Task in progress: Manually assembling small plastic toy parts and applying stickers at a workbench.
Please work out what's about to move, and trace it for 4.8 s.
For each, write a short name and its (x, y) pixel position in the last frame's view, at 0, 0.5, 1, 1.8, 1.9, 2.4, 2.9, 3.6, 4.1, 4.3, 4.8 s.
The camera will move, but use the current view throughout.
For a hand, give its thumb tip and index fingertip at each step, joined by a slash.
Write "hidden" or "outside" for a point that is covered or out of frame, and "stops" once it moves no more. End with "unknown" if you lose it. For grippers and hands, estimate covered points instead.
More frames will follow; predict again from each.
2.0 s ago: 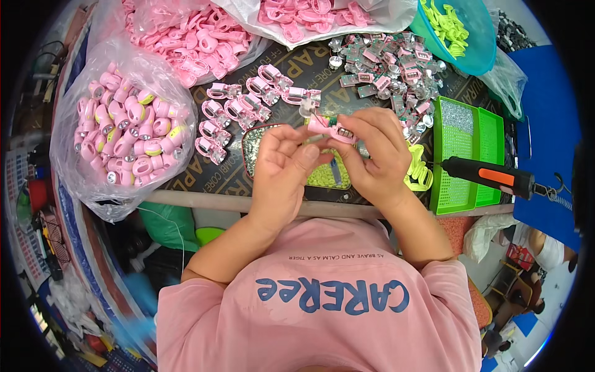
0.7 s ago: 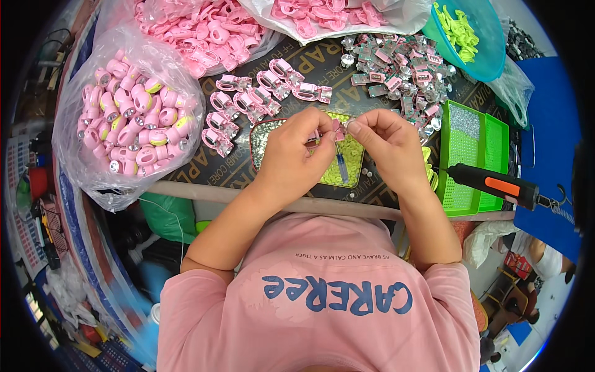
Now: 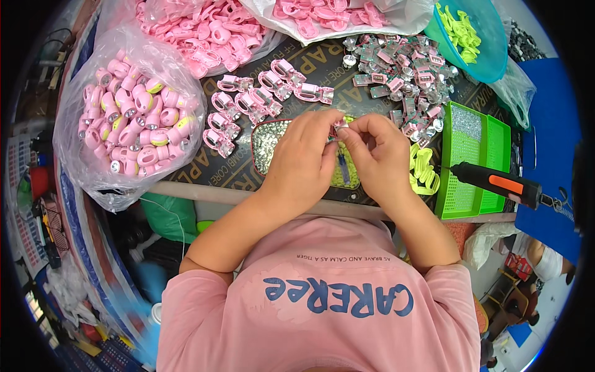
pink toy shell with light module: (336, 131) (319, 65) (314, 78) (306, 72) stops
light module with green circuit board: hidden hidden (393, 85) (394, 77) (386, 84) (407, 83) (374, 91) (331, 111) (335, 121) (335, 122) (346, 121)
pink plastic half shell: hidden hidden hidden hidden hidden hidden (206, 46) (322, 121) (326, 124) (326, 124) (338, 121)
left hand: (332, 146)/(337, 117) (309, 72)/(326, 57) (309, 77)/(317, 66) (397, 76)/(398, 64) (389, 82)/(393, 68) (198, 44)/(202, 31) (208, 58)/(202, 49) (315, 99)/(318, 102) (314, 100)/(324, 108) (313, 101)/(324, 108) (314, 101)/(329, 104)
right hand: (342, 134)/(348, 135) (405, 89)/(408, 77) (392, 94)/(408, 86) (406, 86)/(408, 70) (398, 89)/(394, 78) (414, 87)/(402, 84) (382, 96)/(371, 82) (337, 122)/(335, 102) (339, 128)/(335, 110) (342, 131)/(336, 111) (345, 132)/(344, 109)

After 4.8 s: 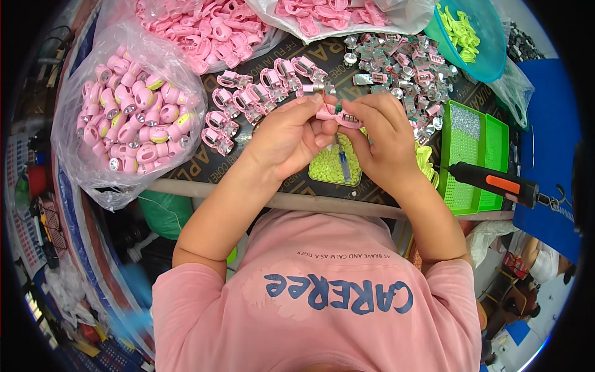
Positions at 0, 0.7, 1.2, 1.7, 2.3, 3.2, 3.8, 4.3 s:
light module with green circuit board: (347, 117) (329, 121) (327, 116) (329, 123) (339, 119) (313, 86) (295, 66) (295, 66)
pink plastic half shell: (338, 117) (325, 117) (321, 120) (323, 126) (335, 123) (309, 85) (292, 63) (292, 63)
light module with green circuit board: hidden hidden hidden hidden hidden (414, 98) (433, 122) (413, 110)
left hand: (315, 97)/(330, 100) (329, 132)/(332, 104) (329, 128)/(329, 93) (333, 131)/(327, 123) (331, 129)/(337, 101) (309, 69)/(326, 61) (249, 38)/(253, 27) (214, 41)/(230, 29)
right hand: (346, 128)/(346, 105) (366, 103)/(354, 84) (354, 122)/(353, 115) (351, 122)/(352, 121) (345, 125)/(351, 117) (416, 100)/(419, 91) (423, 120)/(432, 124) (420, 118)/(417, 103)

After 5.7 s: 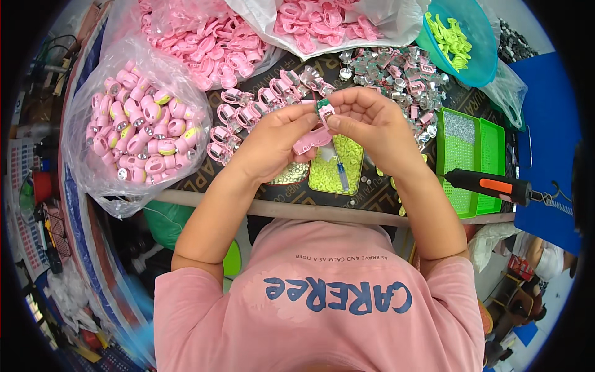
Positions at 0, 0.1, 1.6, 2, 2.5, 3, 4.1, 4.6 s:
light module with green circuit board: (326, 112) (328, 112) (325, 134) (327, 136) (331, 133) (318, 138) (314, 142) (312, 145)
pink plastic half shell: (312, 139) (314, 135) (318, 135) (320, 135) (327, 134) (312, 137) (308, 142) (305, 147)
left hand: (312, 114)/(324, 118) (313, 117)/(322, 116) (311, 126)/(326, 121) (314, 124)/(328, 121) (308, 118)/(328, 117) (320, 143)/(323, 131) (318, 148)/(320, 129) (319, 150)/(313, 141)
right hand: (331, 119)/(328, 101) (332, 119)/(329, 102) (337, 138)/(327, 123) (339, 136)/(329, 122) (334, 146)/(329, 120) (347, 139)/(347, 105) (342, 137)/(343, 145) (332, 136)/(335, 142)

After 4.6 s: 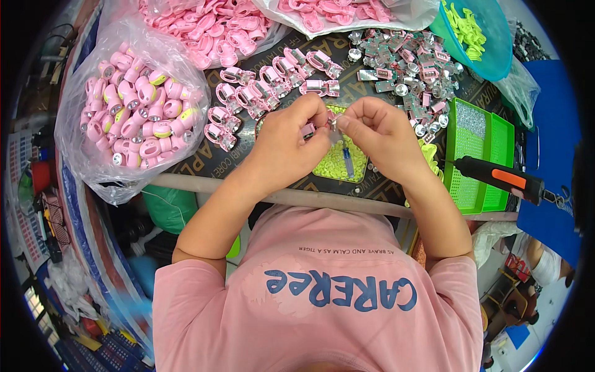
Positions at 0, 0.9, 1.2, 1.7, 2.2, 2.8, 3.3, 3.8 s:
light module with green circuit board: (318, 127) (295, 79) (283, 78) (271, 70) stops
pink plastic half shell: (311, 129) (287, 76) (277, 75) (266, 67) stops
light module with green circuit board: hidden hidden (407, 127) (399, 112) (395, 110) (394, 94) (355, 96) (352, 104)
pink plastic half shell: hidden hidden hidden (195, 28) (206, 28) (246, 49) (348, 111) (337, 114)
left hand: (325, 133)/(319, 124) (292, 88)/(300, 67) (264, 84)/(282, 64) (198, 33)/(203, 17) (199, 39)/(206, 30) (256, 34)/(269, 26) (340, 105)/(349, 97) (322, 101)/(334, 95)
right hand: (340, 119)/(343, 126) (391, 93)/(395, 76) (416, 136)/(417, 126) (406, 116)/(403, 114) (390, 117)/(388, 101) (390, 98)/(391, 83) (352, 102)/(356, 83) (352, 115)/(354, 95)

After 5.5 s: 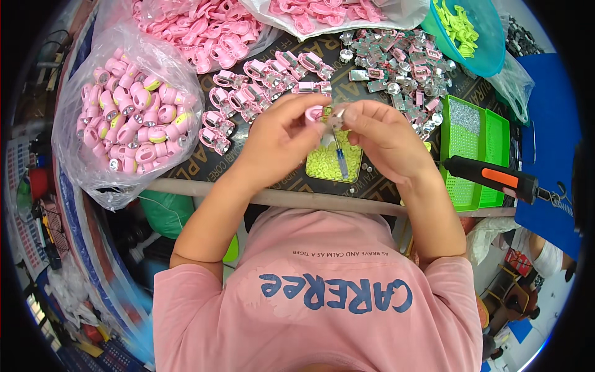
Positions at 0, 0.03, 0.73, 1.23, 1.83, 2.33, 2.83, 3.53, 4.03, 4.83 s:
light module with green circuit board: (323, 122) (322, 130) (321, 123) (317, 121) (314, 119) (288, 60) (288, 64) (278, 62) stops
pink plastic half shell: (315, 117) (313, 129) (314, 126) (311, 124) (309, 123) (282, 60) (282, 61) (272, 59) stops
light module with green circuit board: hidden hidden hidden hidden hidden hidden (432, 105) (436, 99) (435, 94) (405, 96)
pink plastic half shell: hidden hidden hidden hidden hidden hidden hidden (203, 54) (199, 47) (372, 134)
left hand: (320, 128)/(324, 103) (318, 123)/(324, 102) (326, 127)/(329, 115) (326, 129)/(319, 112) (322, 131)/(318, 100) (282, 69)/(293, 49) (284, 68)/(293, 52) (194, 56)/(203, 47) (201, 48)/(201, 43) (366, 133)/(373, 123)
right hand: (348, 111)/(338, 116) (349, 111)/(339, 116) (358, 112)/(347, 116) (343, 124)/(349, 116) (333, 121)/(337, 114) (405, 105)/(409, 91) (440, 121)/(435, 113) (437, 100)/(437, 93) (437, 94)/(441, 87) (405, 100)/(406, 86)

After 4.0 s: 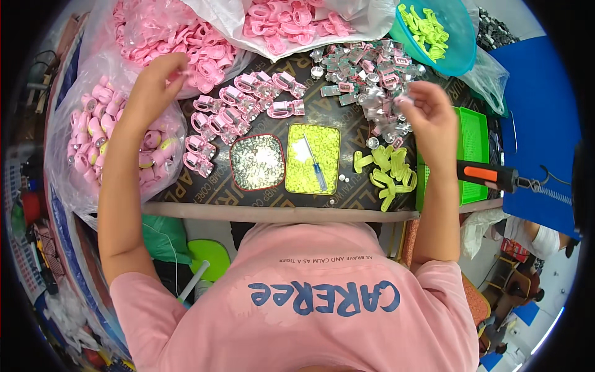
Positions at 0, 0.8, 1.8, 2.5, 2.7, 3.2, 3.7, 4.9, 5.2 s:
light module with green circuit board: (404, 101) (376, 107) (346, 143) (327, 130) (307, 142) (310, 143) (309, 139) (217, 115) (213, 110)
pink plastic half shell: (179, 74) (346, 147) (344, 146) (320, 134) (302, 143) (303, 146) (304, 142) (211, 112) (208, 107)
left hand: (182, 75)/(181, 71) (340, 147)/(346, 137) (326, 137)/(334, 129) (320, 148)/(320, 118) (301, 129)/(304, 106) (320, 145)/(317, 141) (316, 144)/(315, 127) (213, 123)/(222, 99) (176, 79)/(181, 61)
right hand: (407, 101)/(410, 94) (376, 111)/(376, 97) (347, 161)/(344, 130) (348, 121)/(339, 118) (343, 130)/(336, 128) (342, 134)/(336, 132) (329, 143)/(331, 135) (349, 100)/(348, 91) (339, 86)/(341, 71)

